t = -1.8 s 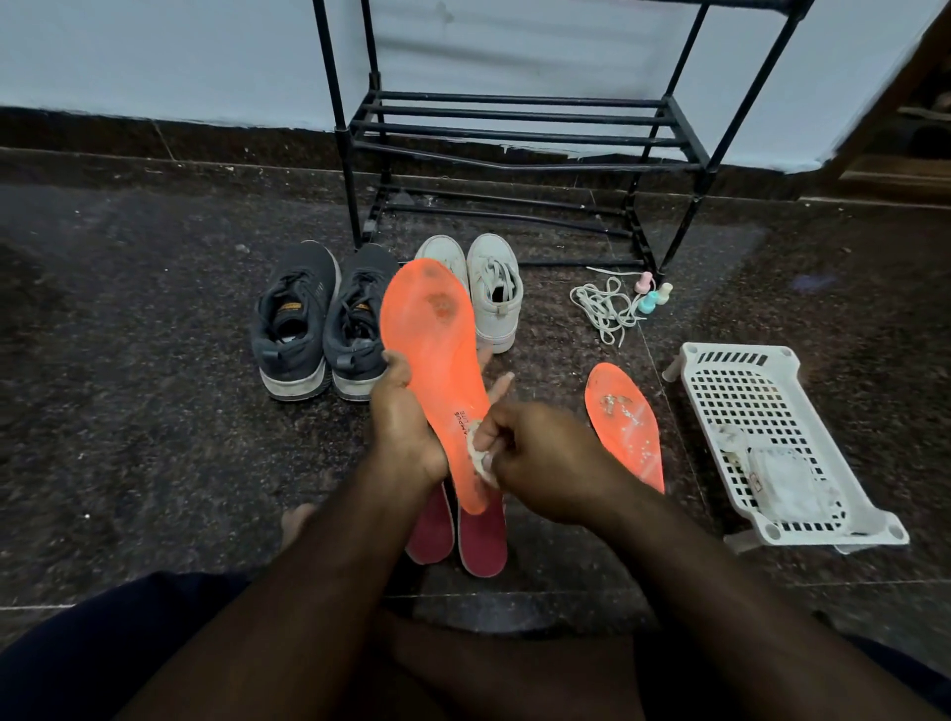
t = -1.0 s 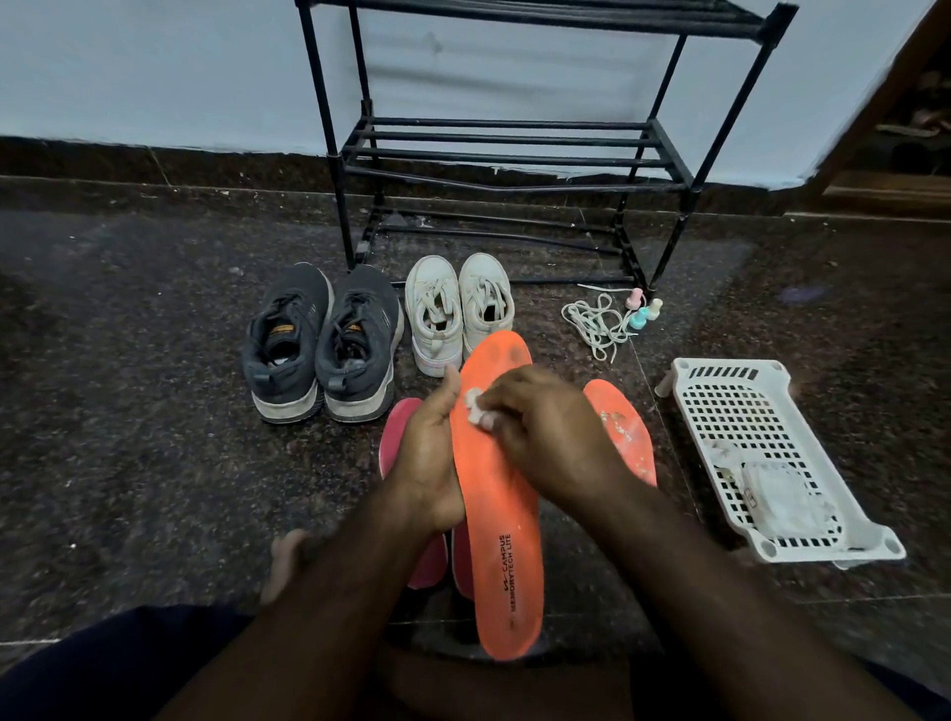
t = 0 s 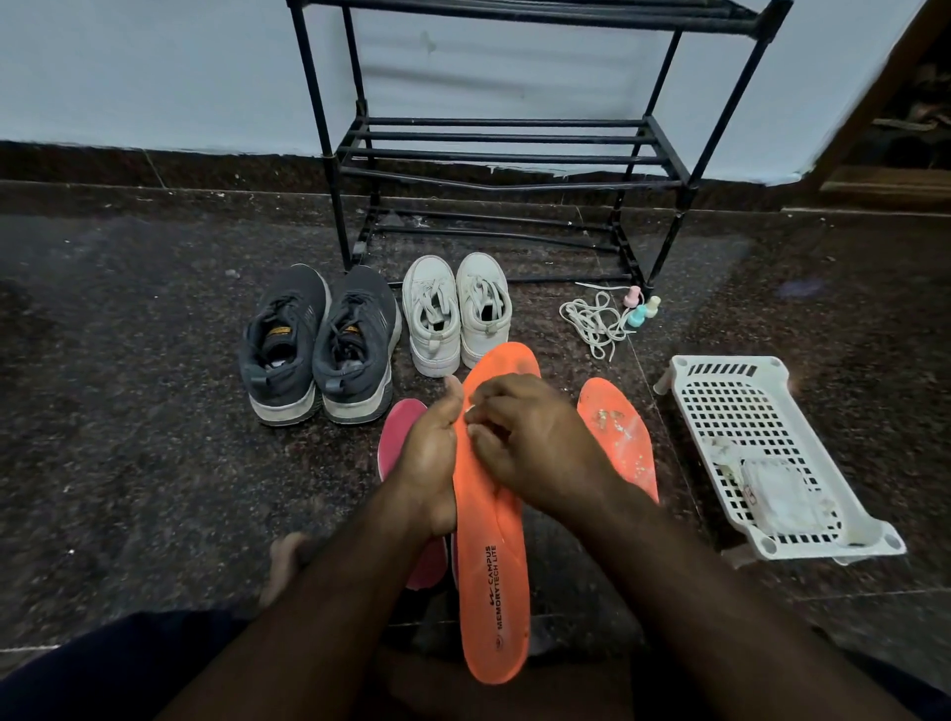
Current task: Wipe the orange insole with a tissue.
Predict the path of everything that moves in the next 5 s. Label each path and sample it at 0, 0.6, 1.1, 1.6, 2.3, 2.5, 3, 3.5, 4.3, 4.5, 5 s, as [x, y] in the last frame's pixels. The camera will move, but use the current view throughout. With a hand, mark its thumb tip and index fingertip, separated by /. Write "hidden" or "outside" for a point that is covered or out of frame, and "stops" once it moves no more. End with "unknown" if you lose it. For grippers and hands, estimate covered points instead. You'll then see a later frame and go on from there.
crumpled white tissue: [499, 392] [519, 374] [496, 398] [481, 418] [510, 398] [491, 412] [521, 383] [522, 385] [495, 399] [499, 388] [494, 408]
left hand: [457, 380]/[526, 400] [463, 383]/[535, 401] [493, 378]/[550, 408] [465, 383]/[528, 404] [466, 380]/[536, 401] [457, 378]/[524, 401] stops
right hand: [488, 432]/[474, 426] [538, 379]/[529, 368] [503, 400]/[498, 390] [487, 417]/[472, 404] [527, 400]/[500, 388] [515, 414]/[486, 400] [546, 388]/[518, 371] [534, 383]/[521, 369] [504, 406]/[493, 394] [519, 398]/[496, 380] [500, 412]/[483, 400]

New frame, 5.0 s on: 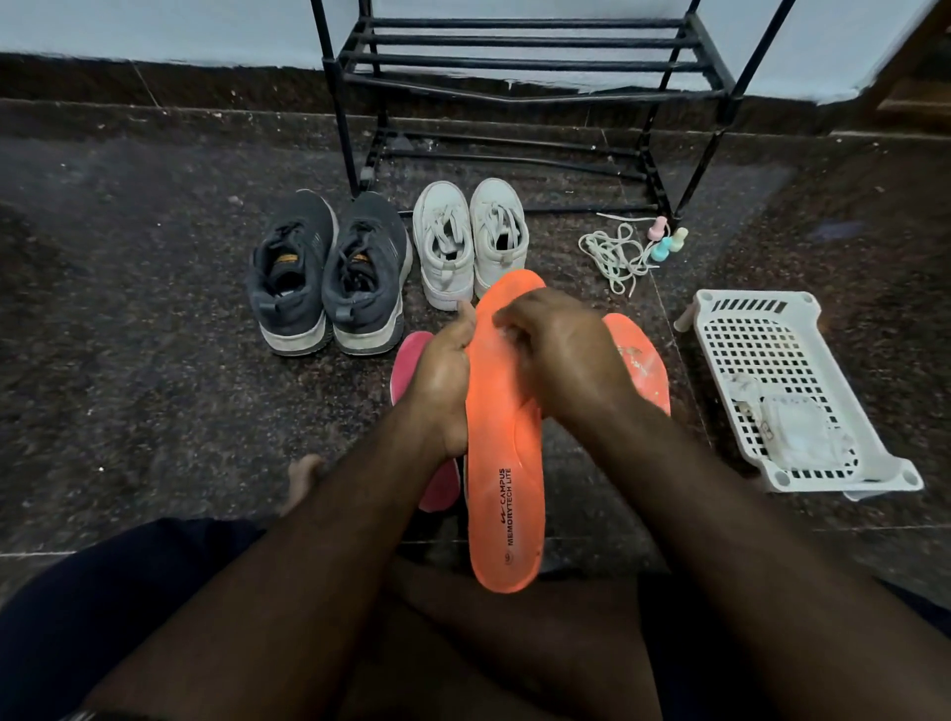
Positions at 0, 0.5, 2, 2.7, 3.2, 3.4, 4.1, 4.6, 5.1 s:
orange insole: [504, 428] [500, 431] [504, 430] [496, 410] [504, 372] [503, 359] [494, 365] [499, 364] [488, 346]
crumpled white tissue: [510, 334] [494, 343] [512, 324] [500, 352] [543, 303] [542, 298] [485, 342] [496, 330] [507, 332]
left hand: [469, 307]/[544, 323] [478, 316]/[534, 344] [476, 306]/[535, 330] [451, 291]/[530, 315] [459, 277]/[535, 296] [504, 263]/[552, 295] [468, 302]/[538, 328] [468, 298]/[541, 318] [449, 288]/[530, 305]
right hand: [516, 338]/[498, 327] [504, 347]/[482, 337] [513, 324]/[509, 303] [499, 345]/[490, 343] [545, 292]/[536, 287] [549, 289]/[543, 285] [485, 339]/[478, 336] [508, 320]/[498, 315] [517, 327]/[509, 319]

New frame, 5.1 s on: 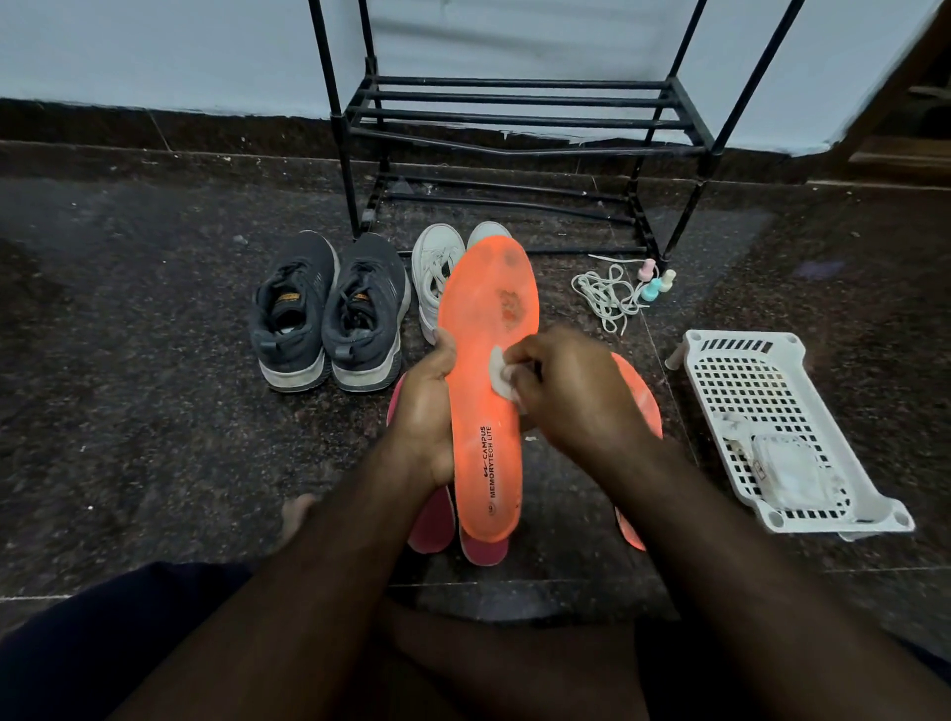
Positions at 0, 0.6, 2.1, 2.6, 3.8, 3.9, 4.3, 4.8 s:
orange insole: [484, 387] [478, 388] [491, 412] [504, 448] stops
crumpled white tissue: [502, 373] [487, 406] [522, 347] [512, 329] [523, 347] [520, 348] [506, 353] [488, 360]
left hand: [447, 330]/[525, 348] [437, 334]/[520, 350] [469, 342]/[519, 339] [478, 346]/[542, 364] [472, 338]/[549, 359] [468, 339]/[541, 358] stops
right hand: [512, 369]/[505, 361] [501, 406]/[496, 410] [539, 346]/[518, 325] [522, 342]/[511, 332] [542, 348]/[522, 348] [515, 363]/[498, 355] [526, 363]/[504, 350] [506, 362]/[491, 355]

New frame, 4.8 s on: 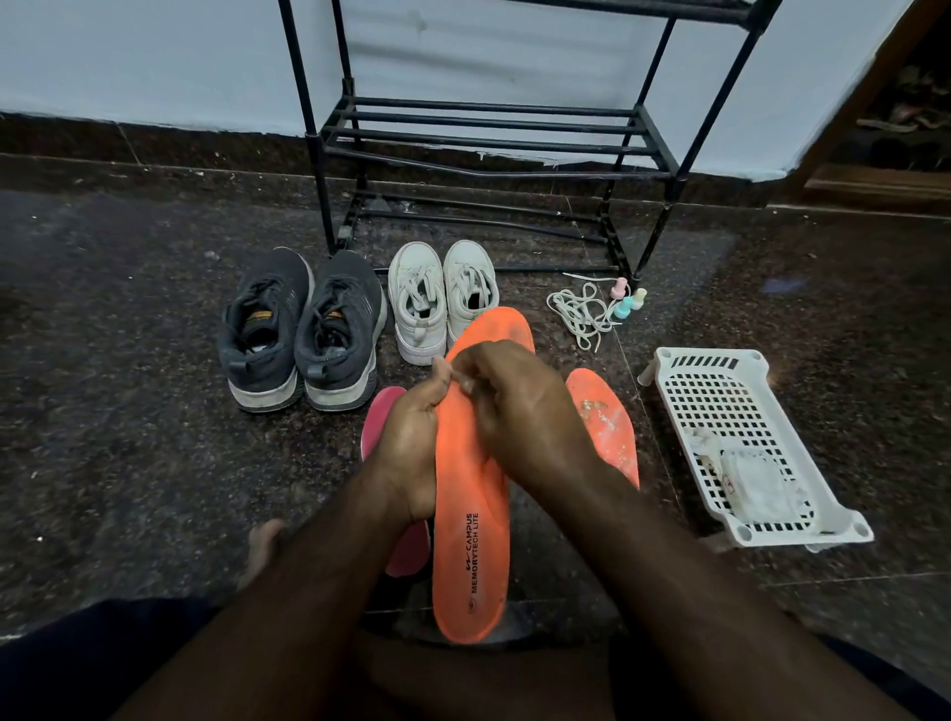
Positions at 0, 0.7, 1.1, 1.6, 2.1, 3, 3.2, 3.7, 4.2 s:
orange insole: [473, 473] [478, 474] [474, 472] [477, 480] [473, 476] [477, 474] [477, 480] [472, 460] [473, 432]
crumpled white tissue: [461, 381] [504, 346] [503, 351] [502, 358] [489, 338] [555, 319] [526, 343] [544, 337] [513, 359]
left hand: [443, 365]/[510, 377] [467, 339]/[528, 364] [434, 365]/[506, 375] [508, 375]/[538, 397] [442, 364]/[515, 381] [450, 362]/[518, 389] [455, 364]/[527, 396] [436, 353]/[507, 378] [415, 352]/[492, 366]
right hand: [480, 382]/[465, 375] [529, 350]/[514, 340] [490, 381]/[467, 357] [522, 360]/[494, 335] [496, 367]/[482, 358] [560, 319]/[553, 311] [537, 336]/[527, 324] [554, 330]/[545, 317] [525, 354]/[515, 340]

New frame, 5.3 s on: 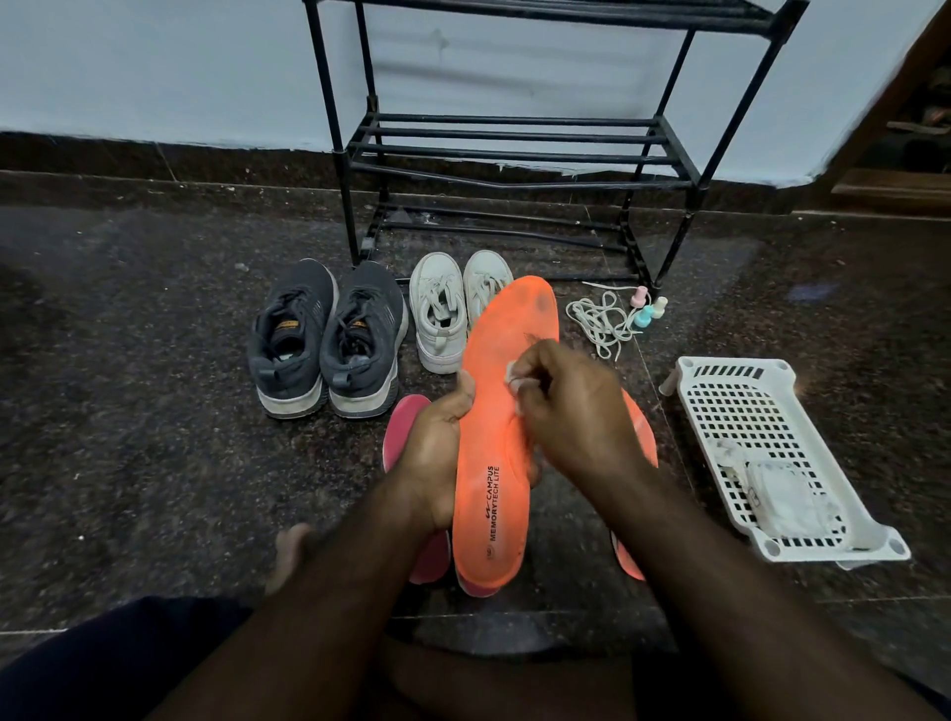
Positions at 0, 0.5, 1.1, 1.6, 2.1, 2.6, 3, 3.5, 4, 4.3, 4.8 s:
orange insole: [495, 431] [479, 424] [487, 433] [488, 434] [483, 424] [484, 429] [470, 412] [487, 400] [478, 395] [484, 389] [484, 397]
crumpled white tissue: [514, 378] [484, 426] [501, 400] [501, 398] [488, 409] [491, 409] [484, 427] [507, 391] [461, 439] [469, 428] [474, 464]
left hand: [466, 372]/[529, 396] [455, 372]/[519, 395] [459, 371]/[517, 389] [464, 374]/[524, 392] [452, 371]/[515, 392] [456, 376]/[514, 392] [445, 363]/[513, 380] [468, 361]/[525, 384] [445, 371]/[514, 393] stops
right hand: [523, 383]/[517, 376] [492, 419]/[479, 414] [511, 398]/[490, 377] [515, 391]/[506, 392] [500, 417]/[483, 414] [498, 407]/[496, 405] [505, 413]/[478, 416] [530, 386]/[510, 369] [477, 439]/[455, 431] [471, 427]/[465, 419] [480, 444]/[472, 454]

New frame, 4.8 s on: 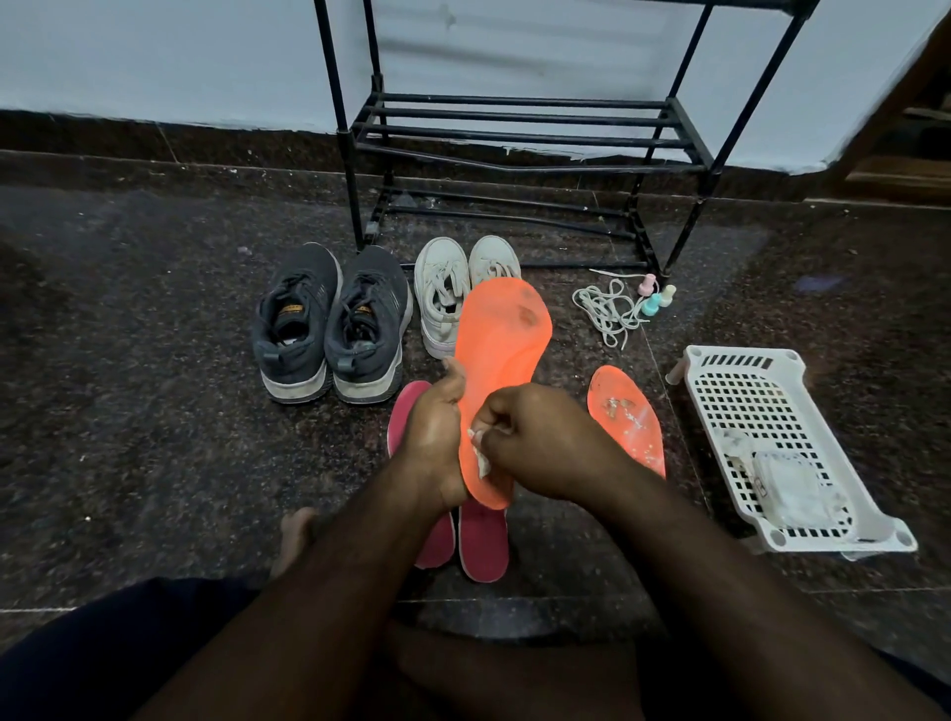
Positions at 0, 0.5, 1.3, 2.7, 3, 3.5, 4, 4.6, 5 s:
orange insole: [490, 384] [491, 381] [486, 385] [471, 374] [473, 376] [445, 359] [444, 362] [459, 365] [458, 366]
crumpled white tissue: [480, 450] [491, 420] [485, 418] [502, 405] [496, 408] [479, 442] [460, 435] [478, 414] [468, 426]
left hand: [456, 361]/[520, 381] [461, 361]/[529, 382] [455, 358]/[525, 380] [439, 346]/[515, 360] [437, 345]/[519, 361] [407, 343]/[474, 333] [408, 346]/[476, 339] [418, 354]/[508, 366] [419, 352]/[502, 359]
right hand: [487, 431]/[479, 441] [497, 396]/[496, 407] [495, 421]/[480, 410] [501, 402]/[498, 383] [493, 414]/[486, 395] [484, 440]/[475, 433] [469, 437]/[453, 427] [476, 414]/[477, 406] [467, 430]/[464, 411]

